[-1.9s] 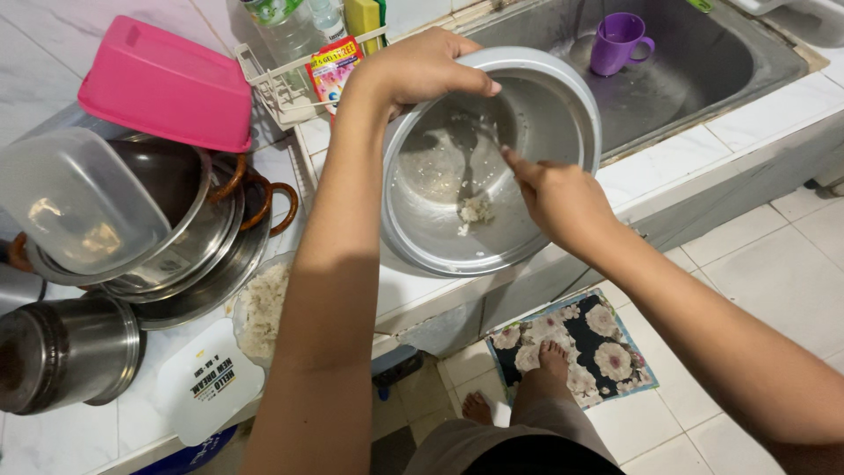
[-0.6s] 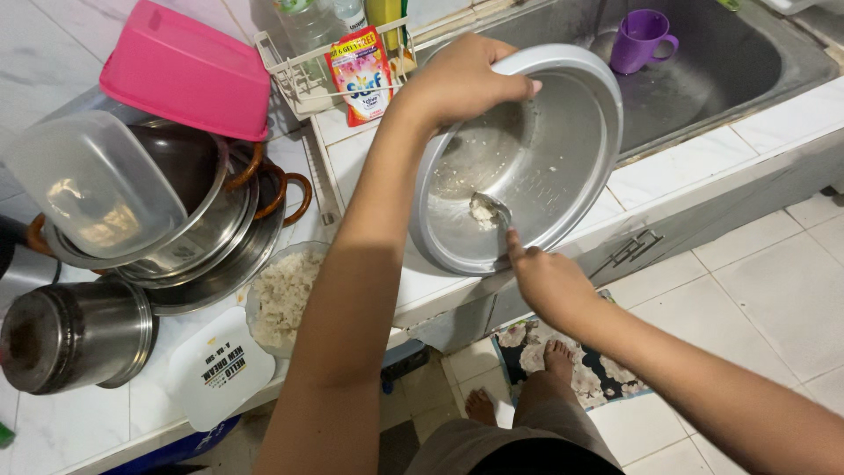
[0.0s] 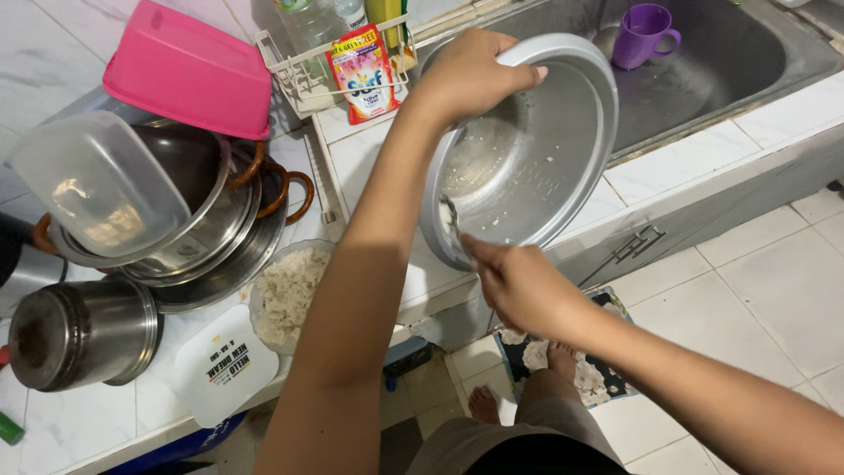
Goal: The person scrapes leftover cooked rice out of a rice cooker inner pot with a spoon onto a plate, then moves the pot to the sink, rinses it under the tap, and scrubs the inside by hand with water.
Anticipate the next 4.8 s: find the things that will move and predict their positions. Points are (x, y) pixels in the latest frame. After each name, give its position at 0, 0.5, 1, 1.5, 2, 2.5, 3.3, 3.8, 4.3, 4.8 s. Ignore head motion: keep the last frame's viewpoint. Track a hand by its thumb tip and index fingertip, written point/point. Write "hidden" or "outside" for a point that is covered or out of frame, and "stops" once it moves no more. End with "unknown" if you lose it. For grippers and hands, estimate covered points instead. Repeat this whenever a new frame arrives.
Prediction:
silver rice cooker inner pot: (520, 152) (502, 144) (286, 175) (22, 397) outside outside (402, 199) (465, 182) (454, 187) (454, 187)
metal spoon: (458, 234) (554, 158) (479, 153) (346, 253) (337, 256) (337, 266) (555, 131) (583, 153) (510, 154) (504, 150)
left hand: (538, 77)/(526, 74) (498, 57)/(486, 63) (184, 190)/(178, 148) outside outside outside (323, 236)/(330, 215) (387, 209)/(381, 195) (231, 378)/(202, 393) (222, 410)/(218, 417)
right hand: (480, 265)/(458, 233) (572, 161)/(534, 143) (502, 153)/(465, 140) (369, 268)/(347, 248) (365, 279)/(341, 255) (370, 292)/(340, 268) (565, 153)/(558, 120) (596, 175)/(588, 144) (523, 176)/(511, 146) (514, 165)/(502, 139)

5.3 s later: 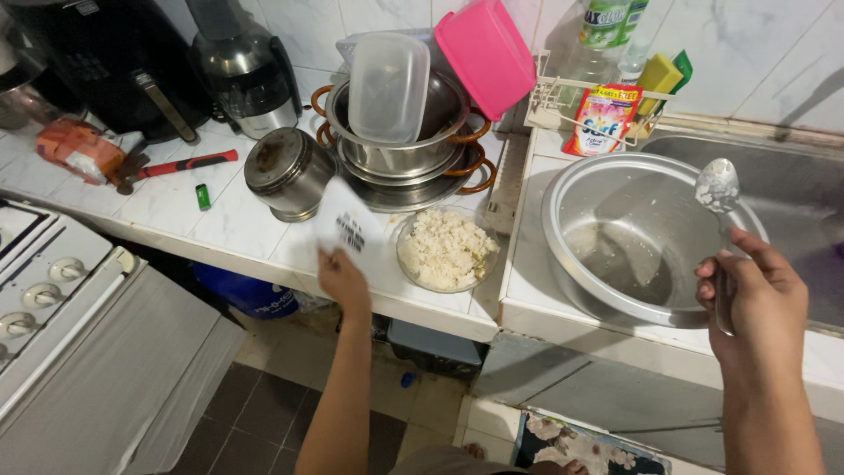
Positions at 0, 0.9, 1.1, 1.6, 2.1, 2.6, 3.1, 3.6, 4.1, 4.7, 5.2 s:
metal spoon: (723, 240) (719, 243) (721, 245) (720, 254) (732, 261) (740, 264) (774, 282) (775, 274) (820, 246) outside outside
white square plastic lid: (348, 230) (462, 244) (462, 245) (459, 243) (459, 243) (456, 248) (449, 253) stops
left hand: (337, 248)/(334, 241) (454, 290)/(476, 270) (456, 293)/(476, 270) (472, 300)/(477, 268) (496, 266)/(487, 233) (491, 272)/(484, 238) (598, 211)/(603, 184) (756, 235)/(738, 246) (801, 203)/(780, 223) (830, 162)/(798, 178) outside/(803, 165)
right hand: (723, 257)/(727, 232) (720, 261)/(722, 236) (722, 262)/(724, 238) (725, 272)/(723, 245) (740, 276)/(737, 252) (749, 282)/(741, 258) (785, 302)/(779, 276) (789, 302)/(776, 268) (838, 277)/(818, 240) outside outside

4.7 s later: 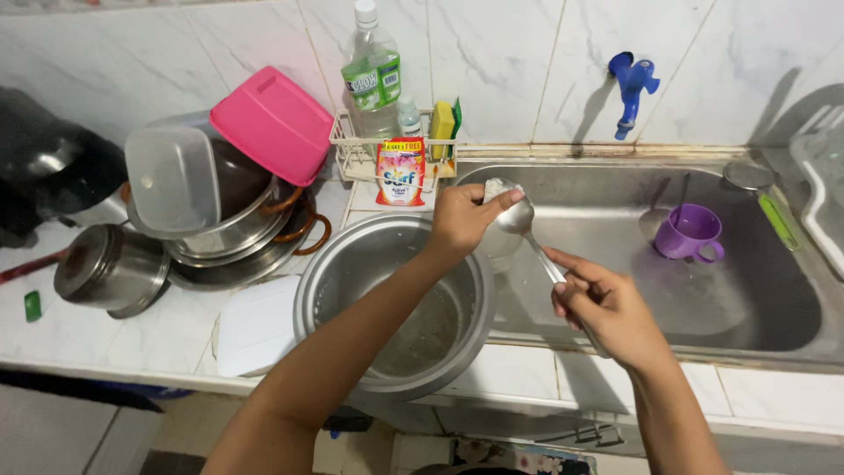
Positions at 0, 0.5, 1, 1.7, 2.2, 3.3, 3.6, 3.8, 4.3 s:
metal spoon: (542, 257) (554, 249) (552, 289) hidden hidden hidden hidden hidden hidden
white square plastic lid: (259, 326) (259, 326) (259, 326) (259, 326) (259, 326) (250, 313) stops
left hand: (516, 196)/(509, 210) (517, 173)/(492, 204) (451, 147)/(446, 171) (295, 226)/(304, 241) (200, 274)/(216, 279) (197, 319)/(200, 333) (205, 319)/(205, 335) (209, 318)/(210, 331) (218, 318)/(216, 326)
right hand: (560, 286)/(545, 253) (571, 277)/(553, 245) (575, 297)/(549, 287) (536, 324)/(534, 317) (442, 279)/(446, 257) (270, 349)/(237, 324) (281, 354)/(236, 323) (273, 360)/(234, 325) (247, 357)/(245, 321)

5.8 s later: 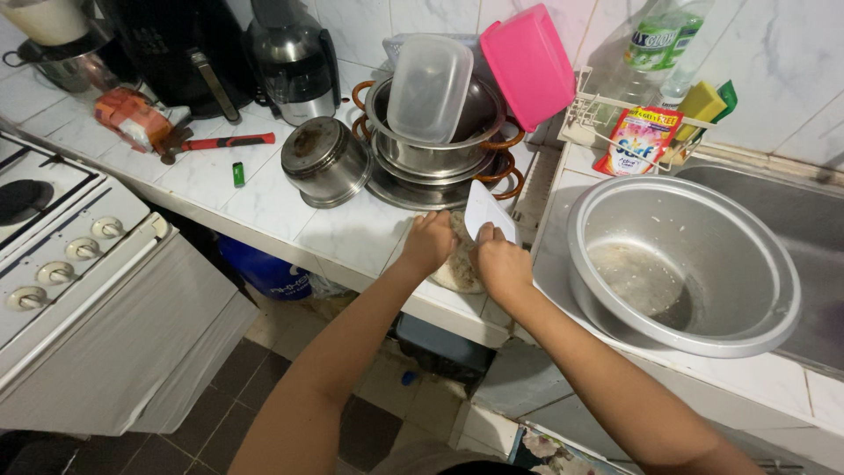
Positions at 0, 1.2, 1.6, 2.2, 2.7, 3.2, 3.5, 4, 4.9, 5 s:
silver rice cooker inner pot: (682, 265) (682, 265) (682, 265) (728, 269) outside (835, 308) (823, 301) outside stops
metal spoon: hidden hidden hidden hidden (702, 330) (702, 330) (702, 330) (702, 330) (768, 289) (835, 282)
white square plastic lid: (489, 215) (474, 251) (469, 238) (469, 238) hidden hidden hidden hidden hidden hidden
left hand: (454, 239)/(449, 237) (456, 210)/(455, 199) (586, 213)/(555, 171) (680, 186)/(663, 159) (831, 200)/(824, 196) (787, 259)/(784, 254) (806, 246)/(793, 222) outside outside outside
right hand: (480, 248)/(491, 233) (458, 295)/(447, 268) (489, 320)/(478, 292) (804, 367)/(775, 354) outside outside outside (803, 325)/(799, 312) (766, 330)/(745, 318) (837, 329)/(816, 311)

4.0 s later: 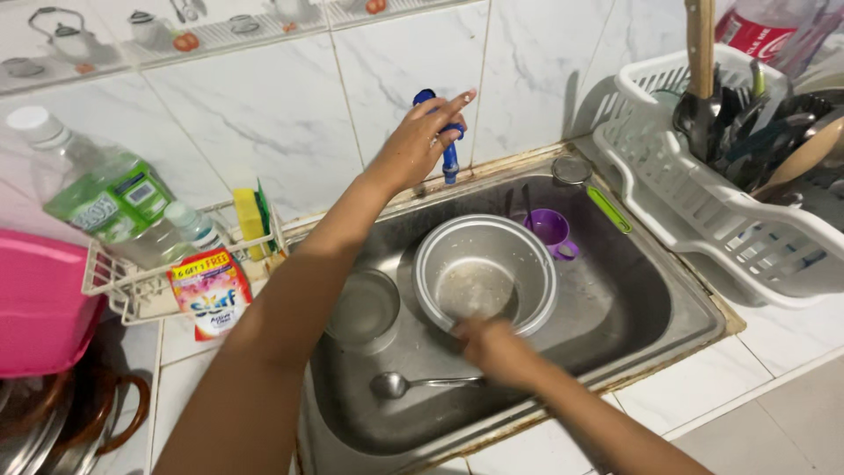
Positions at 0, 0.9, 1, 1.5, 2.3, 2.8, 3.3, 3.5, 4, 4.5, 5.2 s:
silver rice cooker inner pot: (484, 277) (484, 277) (484, 277) (484, 277) (484, 277) (484, 277) (484, 277) (484, 277) (475, 278) (465, 261) (454, 248)
metal spoon: (425, 383) (413, 364) (443, 337) (586, 209) (567, 186) (539, 195) stops
left hand: (459, 137)/(472, 89) (489, 119)/(470, 84) (491, 114)/(473, 81) (454, 184)/(434, 162) (472, 215)/(471, 231) (451, 194)/(449, 215) (435, 211)/(437, 199) (427, 232)/(424, 226) (425, 261)/(434, 242) (419, 247)/(432, 220) (416, 252)/(425, 214)
right hand: (469, 349)/(461, 335) (444, 386)/(429, 377) (480, 356)/(462, 340) (603, 212)/(595, 207) (547, 215)/(547, 210) (522, 231)/(520, 220) (449, 219)/(445, 213) (447, 213)/(439, 213) (545, 286)/(556, 274) (498, 268)/(490, 253) (440, 288)/(436, 285)

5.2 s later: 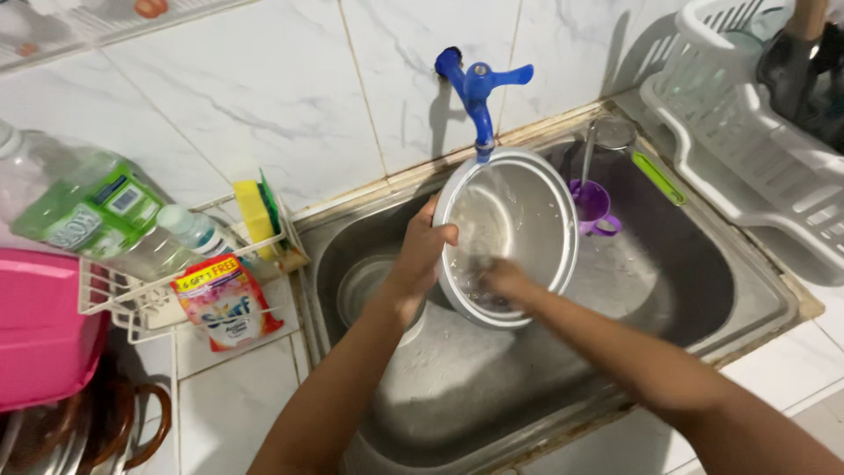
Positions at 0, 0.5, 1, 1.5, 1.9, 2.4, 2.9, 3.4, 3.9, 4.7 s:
silver rice cooker inner pot: (505, 237) (491, 240) (505, 261) (500, 259) (503, 263) (535, 275) (574, 258) (573, 259) (519, 280) (506, 275)
blue plastic tap handle: (504, 78) (504, 78) (504, 78) (504, 78) (508, 98) (492, 100) stops
left hand: (455, 240)/(463, 194) (439, 242)/(444, 197) (452, 261)/(460, 214) (438, 265)/(437, 220) (444, 265)/(447, 223) (485, 280)/(497, 234) (544, 318)/(601, 291) (543, 328)/(590, 280) (456, 293)/(448, 259) (490, 125)/(499, 85)
right hand: (475, 272)/(470, 267) (485, 308)/(494, 317) (496, 270)/(503, 260) (512, 165)/(509, 151) (521, 130)/(518, 100) (601, 256)/(613, 219) (601, 292)/(594, 301) (610, 281)/(606, 276) (637, 286)/(635, 266) (641, 302)/(629, 283)

